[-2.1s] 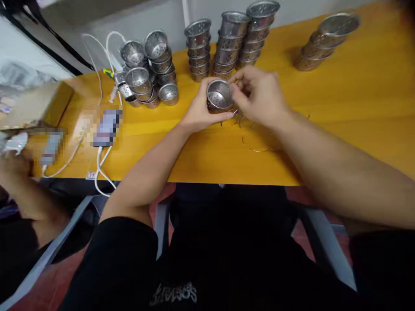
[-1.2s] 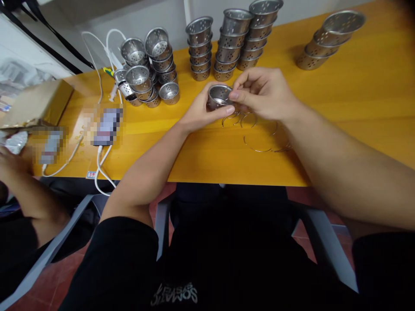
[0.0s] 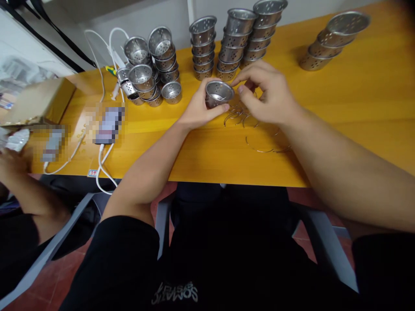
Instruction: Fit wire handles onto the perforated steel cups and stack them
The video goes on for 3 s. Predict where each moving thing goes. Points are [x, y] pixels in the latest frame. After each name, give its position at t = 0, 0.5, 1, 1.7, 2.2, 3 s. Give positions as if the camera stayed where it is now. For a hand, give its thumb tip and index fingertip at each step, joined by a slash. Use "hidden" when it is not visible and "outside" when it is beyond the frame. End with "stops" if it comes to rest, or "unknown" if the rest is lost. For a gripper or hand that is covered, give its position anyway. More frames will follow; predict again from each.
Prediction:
perforated steel cup: [219, 93] [219, 94] [190, 76] [186, 76] [196, 87] [192, 91]
left hand: [231, 107]/[221, 82] [230, 112]/[225, 82] [204, 85]/[185, 67] [197, 84]/[180, 69] [206, 98]/[192, 84] [199, 106]/[190, 75]
right hand: [232, 93]/[230, 90] [225, 110]/[218, 104] [233, 98]/[228, 87] [232, 100]/[229, 95] [232, 99]/[228, 96] [229, 102]/[229, 99]

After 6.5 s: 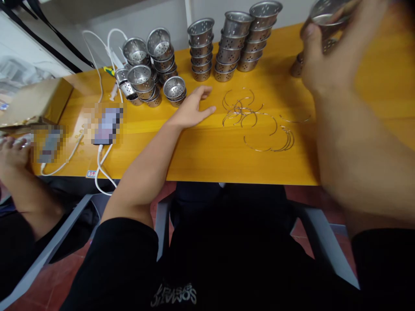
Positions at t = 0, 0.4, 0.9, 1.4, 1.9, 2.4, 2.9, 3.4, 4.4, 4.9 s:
perforated steel cup: [329, 15] [221, 90] [212, 88] [213, 89] [211, 88] [210, 89] [211, 89] [221, 96] stops
curved wire handle: hidden hidden hidden [236, 113] [246, 89] [246, 82] [246, 76] [233, 83] [224, 94] [224, 100]
left hand: [212, 111]/[212, 90] [227, 108]/[223, 77] [221, 101]/[210, 74] [225, 102]/[214, 76] [222, 97]/[209, 65] [225, 102]/[211, 71] [223, 99]/[213, 69] [230, 112]/[223, 78] [232, 112]/[226, 89] [228, 112]/[224, 86]
right hand: [300, 35]/[313, 28] [216, 105]/[213, 97] [234, 117]/[235, 106] [244, 110]/[242, 110] [245, 92]/[243, 90] [243, 86]/[244, 85] [239, 77]/[244, 80] [224, 85]/[230, 89] [227, 87]/[229, 92] [228, 100]/[233, 97]

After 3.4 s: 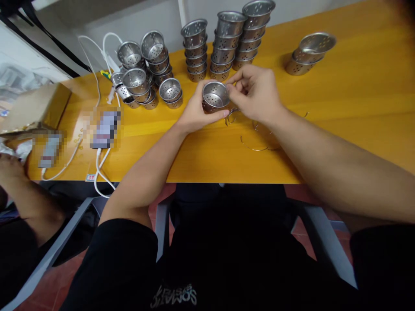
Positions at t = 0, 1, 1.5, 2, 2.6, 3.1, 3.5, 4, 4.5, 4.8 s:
perforated steel cup: [171, 91] [171, 91] [171, 91] [171, 91] [171, 91] [171, 91] [171, 91] [171, 91] [181, 91] [187, 91]
perforated steel cup: [173, 104] [173, 104] [173, 104] [173, 104] [173, 104] [173, 104] [173, 104] [173, 104] [183, 101] [189, 99]
perforated steel cup: [216, 97] [218, 99] [216, 98] [215, 98] [213, 95] [212, 94] [213, 95] [206, 87] [173, 79] [177, 80]
curved wire handle: [227, 84] [218, 95] [218, 101] [216, 103] [217, 100] hidden hidden hidden hidden hidden
left hand: [226, 113]/[217, 79] [227, 112]/[221, 89] [224, 112]/[219, 87] [223, 110]/[219, 85] [220, 109]/[214, 81] [219, 108]/[213, 80] [221, 110]/[216, 81] [219, 100]/[206, 71] [184, 86]/[167, 67] [190, 85]/[171, 71]
right hand: [219, 86]/[225, 90] [221, 88]/[224, 93] [222, 102]/[227, 97] [218, 109]/[226, 102] [223, 93]/[225, 89] [221, 101]/[220, 95] [219, 113]/[208, 103] [224, 97]/[219, 82] [227, 92]/[225, 82] [227, 91]/[225, 85]

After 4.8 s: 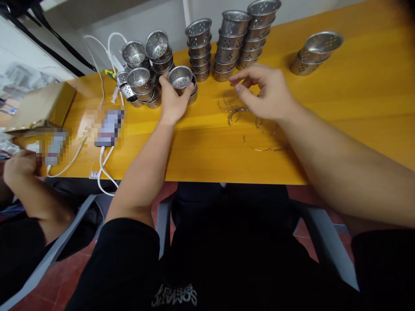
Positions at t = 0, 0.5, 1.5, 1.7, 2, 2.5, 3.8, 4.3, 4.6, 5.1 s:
perforated steel cup: [191, 90] [194, 91] [188, 89] [185, 90] [185, 89] [170, 93] stops
perforated steel cup: [192, 98] [196, 98] [192, 99] [190, 100] [183, 100] [171, 102] stops
perforated steel cup: [180, 79] [188, 77] [186, 76] [183, 77] [181, 77] [168, 80] stops
perforated steel cup: [321, 46] [321, 46] [321, 46] [321, 46] [321, 46] [325, 43] [302, 38] [225, 92] [209, 86] [211, 88]
left hand: [193, 84]/[174, 71] [200, 86]/[183, 70] [197, 90]/[192, 72] [191, 91]/[181, 69] [194, 92]/[169, 63] [222, 115]/[225, 96] [215, 107]/[211, 85] [230, 108]/[224, 76] [218, 100]/[208, 74] [217, 101]/[210, 74]
right hand: [230, 90]/[229, 84] [227, 92]/[226, 87] [228, 94]/[227, 90] [229, 94]/[228, 89] [229, 93]/[229, 89] [312, 51]/outside [278, 60]/[312, 17] [223, 111]/[219, 72] [233, 115]/[238, 103] [245, 111]/[243, 110]

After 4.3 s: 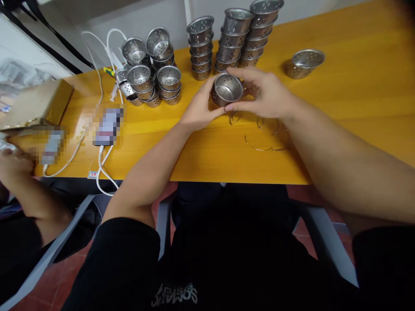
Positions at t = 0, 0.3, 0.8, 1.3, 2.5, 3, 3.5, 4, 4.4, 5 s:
perforated steel cup: [227, 91] [211, 85] [213, 87] [209, 85] [208, 86] [207, 87] [207, 86] [208, 86] [213, 87] [221, 97]
curved wire handle: hidden [235, 113] [237, 111] [243, 104] [244, 88] [249, 79] [247, 80] [247, 81] [243, 75] [231, 86]
left hand: [231, 107]/[226, 75] [219, 100]/[209, 73] [218, 100]/[211, 72] [216, 99]/[208, 68] [222, 93]/[209, 63] [220, 101]/[206, 67] [215, 100]/[206, 68] [217, 99]/[202, 71] [217, 98]/[211, 74] [228, 108]/[224, 83]
right hand: [224, 110]/[221, 70] [234, 114]/[239, 102] [246, 111]/[244, 110] [247, 107]/[246, 104] [247, 93]/[245, 91] [245, 82]/[249, 82] [249, 82]/[248, 81] [245, 83]/[248, 83] [236, 77]/[242, 78] [222, 92]/[232, 91]

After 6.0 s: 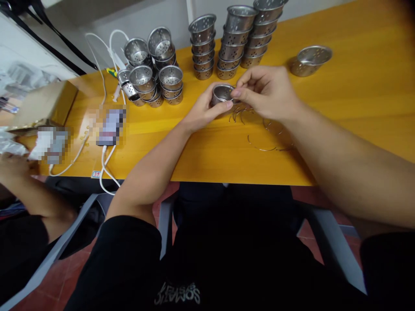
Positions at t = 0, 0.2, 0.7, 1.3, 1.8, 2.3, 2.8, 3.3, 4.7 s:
perforated steel cup: [223, 96] [224, 98] [223, 97] [220, 94] [219, 92] [182, 56] [168, 63] [166, 66] [169, 71]
left hand: [230, 106]/[230, 89] [233, 115]/[230, 89] [231, 112]/[229, 87] [230, 107]/[224, 79] [230, 104]/[221, 79] [191, 72]/[170, 36] [177, 75]/[177, 70] [177, 77]/[176, 75] [178, 81]/[161, 58]
right hand: [227, 97]/[237, 92] [227, 97]/[238, 94] [231, 100]/[237, 95] [232, 98]/[227, 97] [230, 104]/[221, 91] [238, 88]/[233, 81] [236, 88]/[233, 83] [237, 88]/[233, 86] [235, 90]/[234, 89]

